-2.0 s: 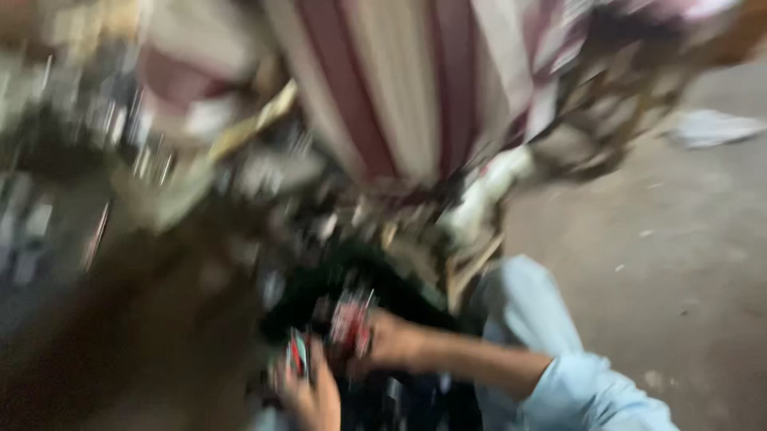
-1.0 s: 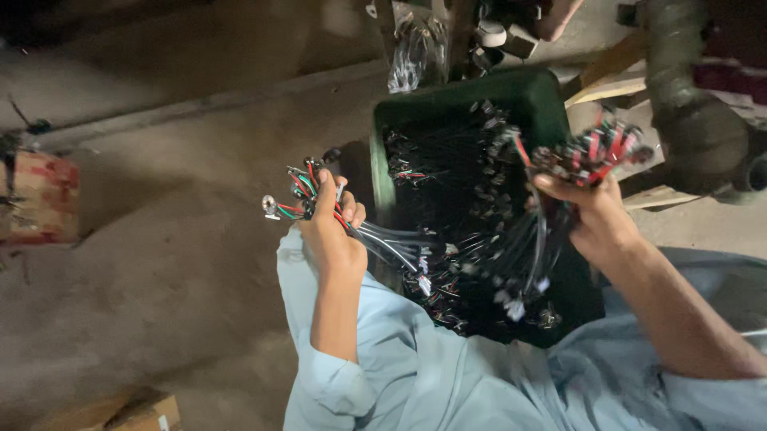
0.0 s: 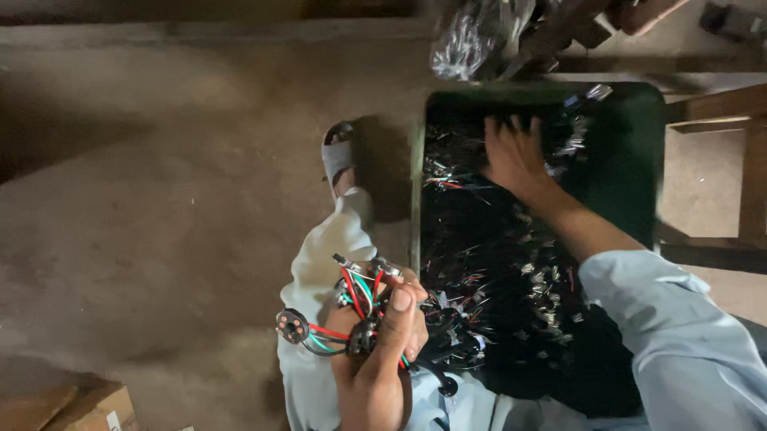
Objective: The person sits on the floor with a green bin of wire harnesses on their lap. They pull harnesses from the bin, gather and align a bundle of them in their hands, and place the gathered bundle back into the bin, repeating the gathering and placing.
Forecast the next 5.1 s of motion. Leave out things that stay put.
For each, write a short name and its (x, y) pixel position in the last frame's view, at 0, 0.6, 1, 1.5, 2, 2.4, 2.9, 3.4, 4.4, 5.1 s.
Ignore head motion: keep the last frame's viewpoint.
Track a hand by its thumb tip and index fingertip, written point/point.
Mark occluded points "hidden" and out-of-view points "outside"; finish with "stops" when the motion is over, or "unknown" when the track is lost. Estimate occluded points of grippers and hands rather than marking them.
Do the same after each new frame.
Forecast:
thick bundle of black wire harnesses: (509, 138) (499, 149) (499, 149) hidden hidden hidden hidden hidden hidden hidden
small bundle of black wire harnesses: (389, 329) (370, 336) (513, 343) (650, 320) (599, 295) (583, 300) (587, 317) (530, 235) (628, 312) (572, 248)
left hand: (401, 295)/(400, 284) (384, 294)/(387, 277) (544, 307)/(538, 294) (715, 350)/(706, 289) (618, 289)/(605, 278) (591, 284)/(605, 279) (606, 299)/(607, 292) (566, 237)/(556, 214) (655, 324)/(633, 342) (654, 265)/(636, 237)
right hand: (485, 167)/(491, 121) (461, 215)/(453, 190) (547, 380)/(518, 306) (622, 350)/(610, 298) (628, 318)/(617, 301) (630, 325)/(601, 315) (626, 356)/(613, 346) (528, 263)/(516, 247) (682, 308)/(639, 316) (585, 211)/(586, 181)

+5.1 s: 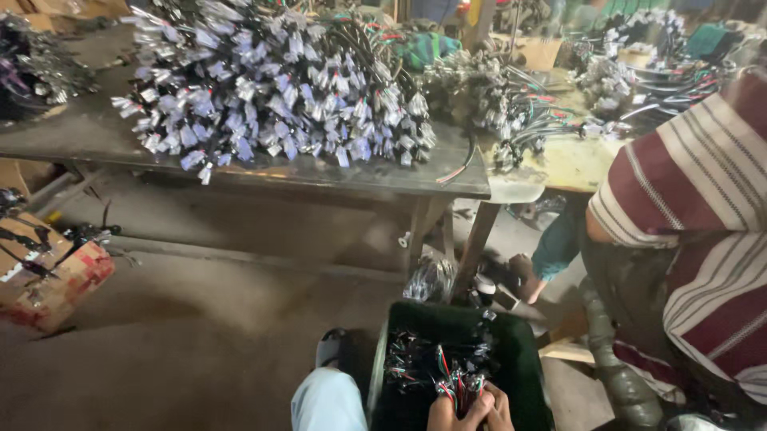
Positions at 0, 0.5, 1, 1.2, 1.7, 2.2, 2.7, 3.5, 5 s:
small bundle of black wire harnesses: (461, 397) (452, 384) (446, 397) (444, 404) (438, 419) (461, 339) (455, 342) hidden hidden
left hand: (495, 397)/(491, 387) (473, 379)/(459, 369) (476, 391)/(468, 376) (485, 407)/(478, 389) (450, 379)/(443, 375) (412, 370)/(395, 354) (380, 350)/(367, 333) (374, 352)/(364, 337) (378, 352)/(371, 344)
right hand: (469, 375)/(470, 360) (468, 403)/(461, 374) (492, 373)/(490, 336) (452, 394)/(457, 352) outside/(459, 429) (475, 360)/(478, 342) (443, 347)/(446, 335) outside outside

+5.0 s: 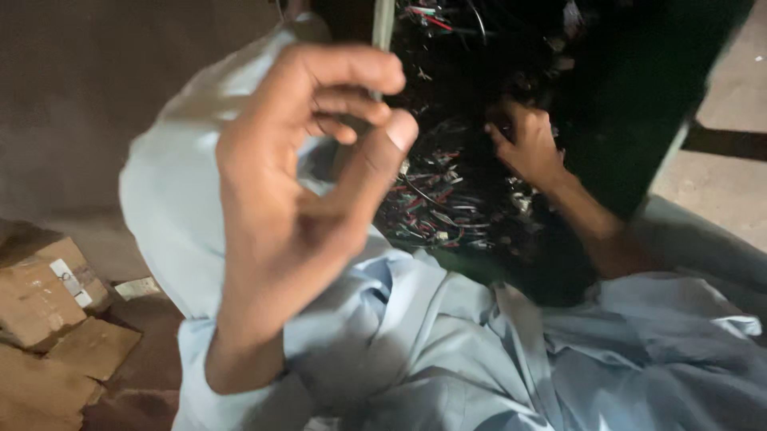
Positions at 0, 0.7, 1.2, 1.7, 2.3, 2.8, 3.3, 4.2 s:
large bundle of black wire harnesses with red and green leads: hidden hidden hidden hidden (538, 200) (606, 216) (705, 264) (718, 259)
left hand: (408, 119)/(382, 86) (475, 61)/(467, 25) (465, 38)/outside (480, 45)/(477, 18) (459, 88)/(454, 49) (465, 199)/(489, 162) (430, 182)/(471, 135) (452, 220)/(503, 144)
right hand: (490, 130)/(495, 116) (454, 200)/(453, 140) (453, 202)/(449, 155) (463, 222)/(460, 188) (524, 221)/(525, 195) (573, 233)/(571, 202) (682, 281)/(657, 236) (731, 311)/(721, 211)

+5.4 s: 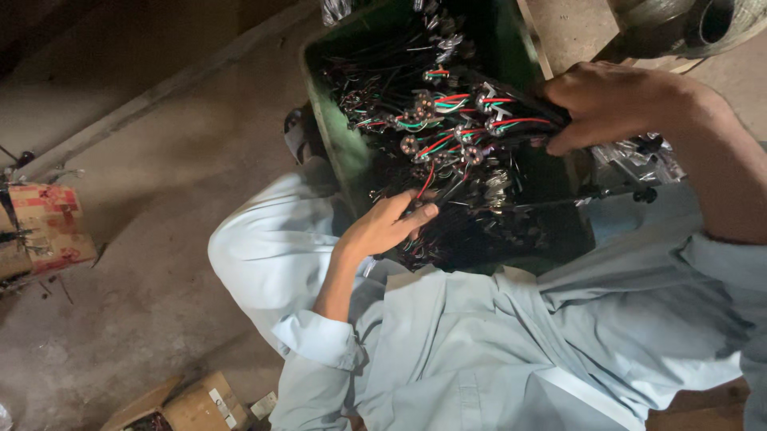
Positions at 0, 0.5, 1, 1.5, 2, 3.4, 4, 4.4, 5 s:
large bundle of black wire harnesses with red and green leads: (527, 129) (517, 132) (510, 127) (497, 126) (490, 121) (448, 148) (432, 150) (448, 127) (485, 112)
left hand: (435, 213)/(426, 206) (431, 209)/(430, 228) (454, 217)/(441, 206) (434, 175)/(437, 176) (410, 166)/(410, 175) (403, 148)/(406, 137) (383, 155)/(419, 147) (437, 177)/(437, 129) (462, 167)/(465, 167)
right hand: (557, 151)/(567, 124) (542, 157)/(546, 128) (548, 160)/(555, 131) (546, 168)/(520, 167) (511, 156)/(500, 108) (445, 184)/(442, 161) (429, 196)/(437, 114) (445, 161)/(442, 108) (475, 141)/(469, 120)

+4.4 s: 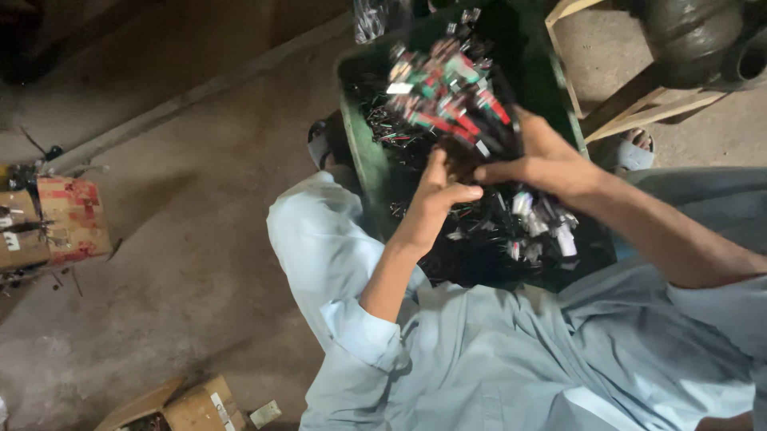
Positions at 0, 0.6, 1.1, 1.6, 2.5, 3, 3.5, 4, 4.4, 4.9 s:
large bundle of black wire harnesses with red and green leads: (485, 144) (525, 131) (550, 144) (511, 140) (614, 130) (624, 133) (628, 117) (640, 93) (606, 107) (544, 148)
left hand: (472, 190)/(474, 145) (498, 182)/(499, 183) (483, 173)/(464, 127) (471, 147)/(498, 136) (459, 160)/(470, 182) (494, 183)/(503, 190) (515, 215)/(526, 207) (522, 231)/(521, 204) (460, 176)/(457, 172) (465, 180)/(462, 151)
right hand: (481, 175)/(479, 125) (514, 158)/(507, 138) (572, 204)/(530, 165) (504, 189)/(494, 132) (595, 178)/(569, 111) (611, 184)/(575, 122) (620, 153)/(594, 106) (627, 128)/(612, 83) (594, 150)/(589, 93) (538, 209)/(513, 138)

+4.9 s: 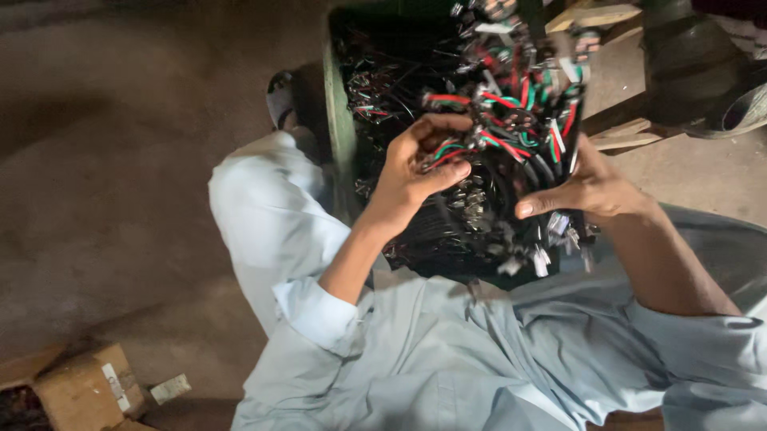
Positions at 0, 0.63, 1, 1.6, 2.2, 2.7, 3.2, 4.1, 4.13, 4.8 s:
large bundle of black wire harnesses with red and green leads: (537, 156) (537, 131) (483, 152) (562, 117) (443, 114) (423, 119) (390, 109) (443, 118) (443, 119) (439, 129)
left hand: (464, 171)/(465, 140) (447, 129)/(452, 129) (462, 130)/(462, 127) (455, 125)/(453, 107) (467, 105)/(465, 101) (440, 114)/(443, 91) (404, 110)/(408, 88) (467, 114)/(452, 96) (466, 114)/(451, 96) (452, 109)/(423, 98)
right hand: (519, 213)/(508, 139) (514, 177)/(511, 131) (464, 189)/(464, 130) (557, 141)/(565, 75) (473, 137)/(485, 85) (528, 88)/(501, 109) (531, 83)/(501, 97) (470, 129)/(474, 123) (474, 125)/(474, 120) (469, 128)/(464, 124)

